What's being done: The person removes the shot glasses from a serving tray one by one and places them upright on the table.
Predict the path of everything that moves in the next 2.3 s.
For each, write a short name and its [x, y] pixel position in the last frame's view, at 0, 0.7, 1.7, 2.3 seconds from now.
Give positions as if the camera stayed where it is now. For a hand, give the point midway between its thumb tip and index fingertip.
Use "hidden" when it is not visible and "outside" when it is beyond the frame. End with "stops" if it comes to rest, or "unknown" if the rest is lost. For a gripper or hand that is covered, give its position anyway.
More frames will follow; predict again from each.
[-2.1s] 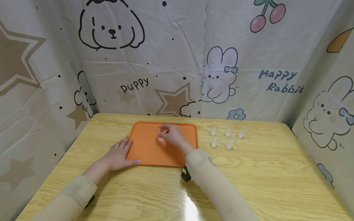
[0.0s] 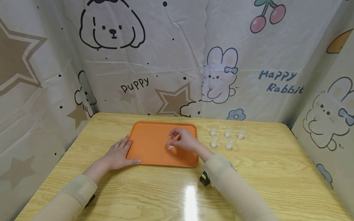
clear shot glass: [170, 143] [201, 130] [245, 135] hidden
right hand: [169, 139] [198, 126] [244, 132] unknown

